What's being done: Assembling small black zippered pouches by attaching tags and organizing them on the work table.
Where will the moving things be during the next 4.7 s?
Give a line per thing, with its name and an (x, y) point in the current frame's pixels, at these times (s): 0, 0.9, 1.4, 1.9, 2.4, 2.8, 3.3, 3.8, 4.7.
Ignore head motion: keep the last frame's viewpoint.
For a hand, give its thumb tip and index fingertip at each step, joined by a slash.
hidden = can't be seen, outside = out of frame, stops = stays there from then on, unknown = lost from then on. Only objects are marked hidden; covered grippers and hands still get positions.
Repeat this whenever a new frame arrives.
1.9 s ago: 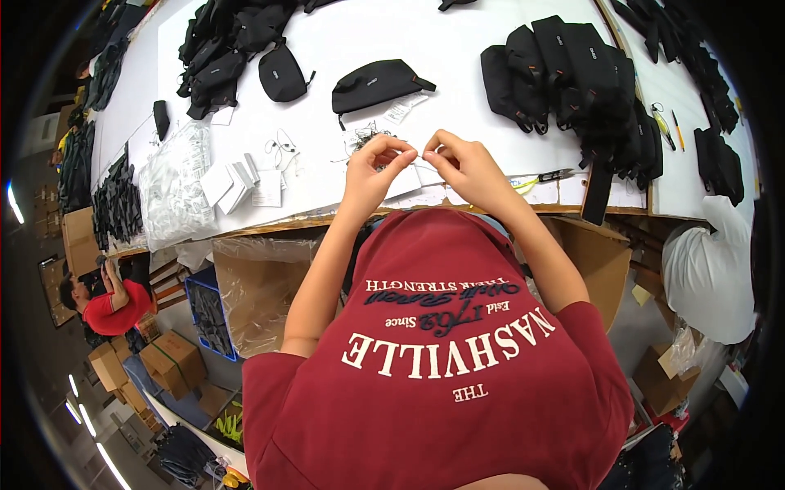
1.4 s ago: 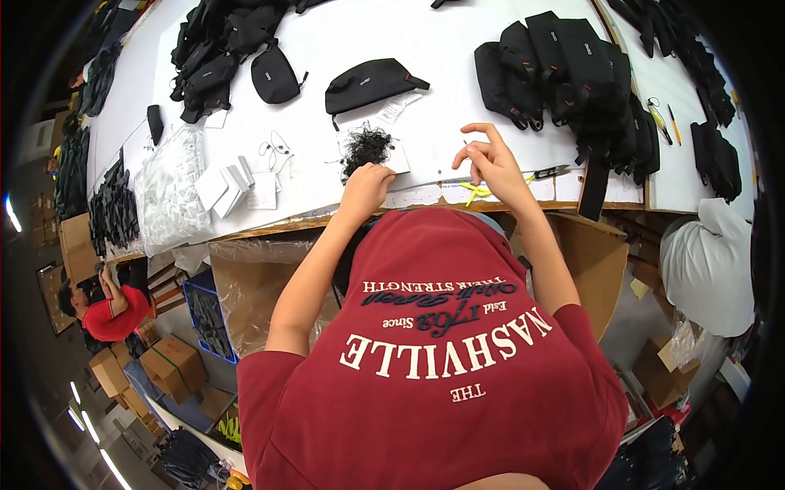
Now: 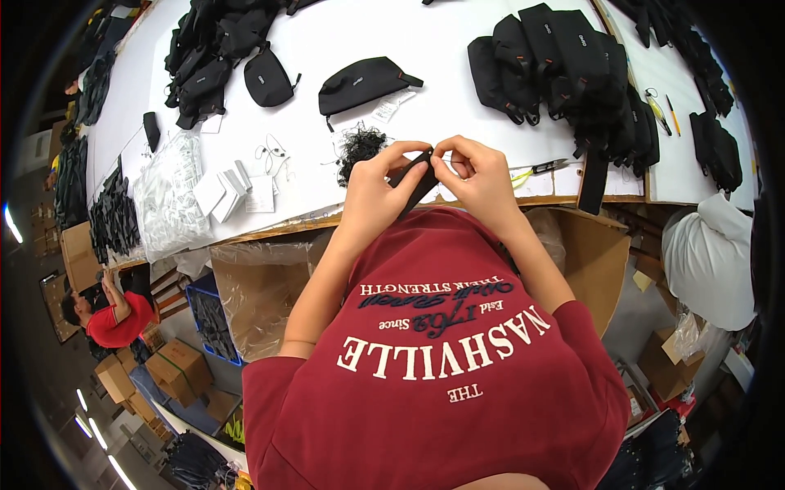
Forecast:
black zippered pouch: (363, 85) (363, 85) (363, 85) (363, 75) (391, 83) (400, 105) (417, 101) stops
black and white hang tag: (417, 181) (423, 186) (439, 164) (430, 129) (424, 151) (420, 168) (440, 158) (446, 146) (447, 141)
thin black tag string: (433, 152) (437, 150) (452, 130) (457, 113) (439, 111) (409, 149) (424, 141) (454, 152) (451, 155)
left hand: (422, 167)/(423, 149) (431, 148)/(434, 149) (448, 135)/(448, 133) (409, 94)/(409, 79) (395, 126)/(402, 107) (404, 153)/(402, 147) (389, 142)/(394, 142) (439, 154)/(438, 153) (452, 161)/(449, 154)
right hand: (439, 161)/(442, 160) (442, 148)/(439, 161) (451, 124)/(453, 145) (457, 119)/(448, 129) (439, 125)/(434, 130) (418, 152)/(419, 151) (456, 148)/(453, 145) (463, 141)/(465, 133) (456, 149)/(461, 147)

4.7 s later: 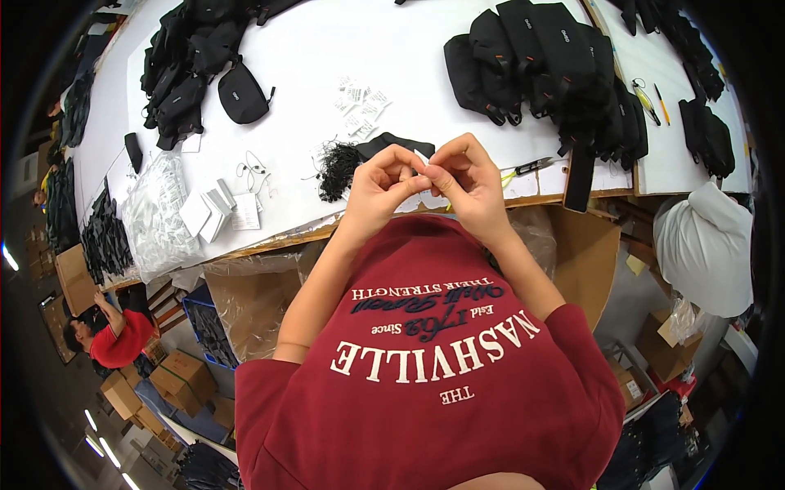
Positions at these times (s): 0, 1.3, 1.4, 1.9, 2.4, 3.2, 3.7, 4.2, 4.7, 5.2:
black zippered pouch: (392, 146) (428, 206) (431, 206) (422, 204) (420, 203) (362, 193) (401, 204) (392, 201) (420, 195) (423, 167)
black and white hang tag: (421, 159) hidden hidden hidden hidden (506, 133) (452, 118) (467, 109) hidden hidden
thin black tag string: (426, 173) hidden hidden hidden hidden (457, 139) (462, 143) (467, 147) hidden hidden
left hand: (427, 178)/(424, 170) (415, 203)/(422, 187) (412, 204)/(422, 187) (403, 218)/(407, 203) (402, 212)/(404, 202) (345, 202)/(334, 191) (383, 219)/(374, 206) (376, 217)/(371, 199) (405, 192)/(402, 183) (358, 112)/(352, 108)
right hand: (429, 168)/(435, 164) (437, 197)/(438, 199) (440, 193)/(437, 201) (443, 196)/(444, 198) (446, 191)/(434, 188) (511, 141)/(510, 133) (453, 97)/(438, 107) (469, 92)/(463, 114) (430, 193)/(449, 192) (451, 190)/(468, 185)

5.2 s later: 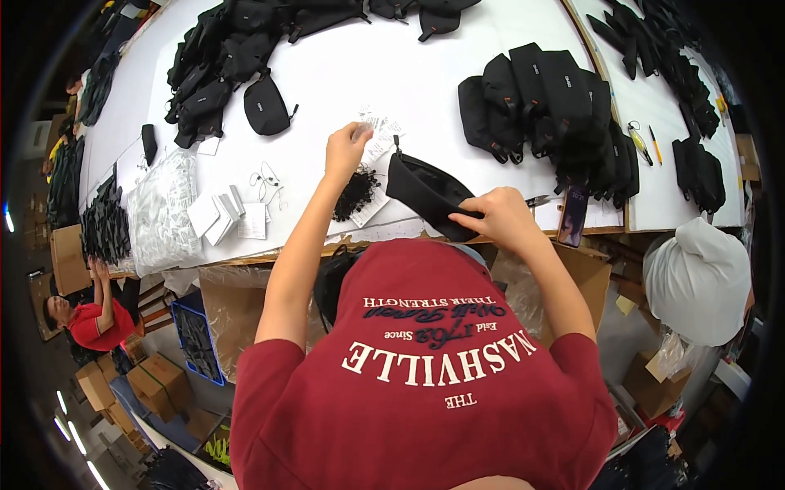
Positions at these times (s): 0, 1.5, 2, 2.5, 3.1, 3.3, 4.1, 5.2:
black zippered pouch: (432, 195) (383, 192) (387, 178) (395, 230) (482, 141) (608, 76) (589, 88) (589, 88)
black and white hang tag: hidden hidden hidden hidden hidden hidden (208, 215) (204, 189)
left hand: (374, 139)/(369, 135) (338, 111)/(356, 109) (301, 148)/(319, 106) (357, 206)/(353, 206) (333, 216)/(340, 198) (288, 206)/(284, 195) (221, 218)/(197, 225) (215, 192)/(201, 188)
right hand: (455, 218)/(471, 215) (418, 229)/(416, 220) (448, 186)/(438, 171) (446, 211)/(429, 181) (542, 147)/(543, 143) (621, 101)/(628, 101) (391, 177)/(395, 173) (312, 131)/(309, 110)

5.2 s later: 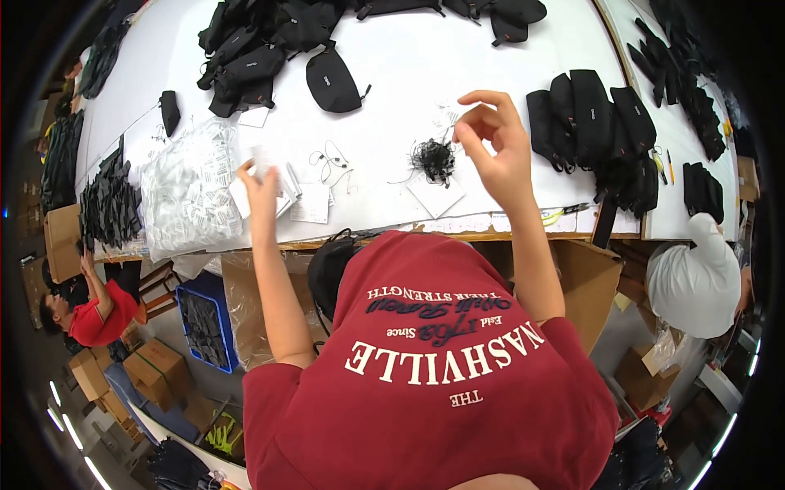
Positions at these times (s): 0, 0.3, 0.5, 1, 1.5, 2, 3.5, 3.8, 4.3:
black and white hang tag: (259, 163) (370, 169) (389, 177) (390, 190) (368, 133) (391, 92) (518, 201) (483, 195) (428, 188)
black zippered pouch: hidden hidden hidden hidden hidden hidden (413, 121) (401, 152) (396, 157)
heap of black pouches: (294, 27) (294, 27) (294, 27) (294, 27) (294, 27) outside (357, 55) stops
thin black tag string: (451, 124) (419, 147) (416, 149) (401, 158) (371, 101) (405, 78) (512, 176) (406, 178) (400, 174)
left hand: (275, 167)/(252, 161) (386, 163)/(375, 152) (400, 172)/(393, 169) (377, 154)/(396, 166) (363, 92)/(364, 97) outside (429, 141)/(436, 131) (396, 183)/(392, 173) (389, 177)/(386, 174)
right hand: (461, 127)/(461, 105) (426, 153)/(426, 128) (418, 157)/(423, 138) (407, 161)/(410, 158) (378, 110)/(382, 117) (418, 79)/(422, 84) (511, 191)/(509, 196) (421, 176)/(420, 173) (417, 176)/(416, 175)

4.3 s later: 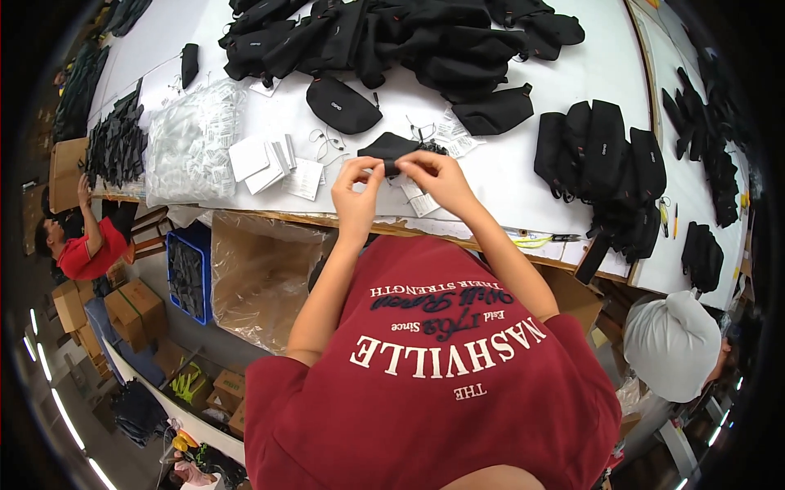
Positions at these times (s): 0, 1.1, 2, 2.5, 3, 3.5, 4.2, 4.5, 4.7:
black and white hang tag: (415, 186) (426, 174) (435, 156) (440, 146) (432, 151) (405, 175) (463, 209) (472, 203) (469, 203)
black zippered pouch: (389, 151) (413, 144) (413, 144) hidden hidden hidden (393, 206) (402, 211) (400, 216)
thin black tag string: (390, 168) (436, 158) (428, 169) (432, 165) (433, 164) (425, 154) (469, 213) (484, 217) (484, 218)
left hand: (379, 168)/(377, 164) (428, 165)/(425, 167) (424, 179)/(417, 178) (426, 172)/(421, 174) (427, 171)/(421, 174) (408, 164)/(423, 156) (377, 212)/(374, 200) (378, 213)/(380, 207) (383, 214)/(383, 208)
right hand: (406, 172)/(406, 171) (439, 151)/(446, 148) (433, 164)/(438, 161) (436, 158)/(443, 158) (436, 157)/(444, 157) (431, 150)/(442, 149) (503, 191)/(508, 184) (525, 197)/(527, 194) (519, 197)/(523, 194)

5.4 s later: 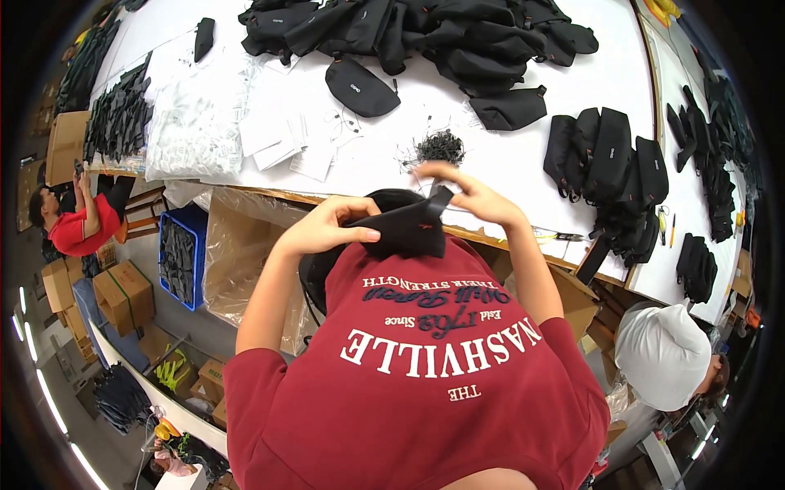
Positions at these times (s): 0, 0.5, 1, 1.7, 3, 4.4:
black and white hang tag: (424, 186) (506, 173) (484, 125) hidden hidden hidden
black zippered pouch: (402, 229) (350, 201) (402, 215) (472, 198) (453, 189) (453, 151)
thin black tag string: (466, 177) (445, 170) hidden hidden hidden hidden
left hand: (377, 235)/(374, 229) (336, 200)/(333, 195) (391, 215)/(383, 208) (476, 148)/(472, 144) (465, 116)/(477, 110) (417, 140)/(405, 116)
right hand: (442, 201)/(424, 172) (502, 184)/(500, 177) (499, 120)/(490, 140) (488, 221)/(502, 221) (522, 151)/(528, 129) (513, 180)/(516, 145)

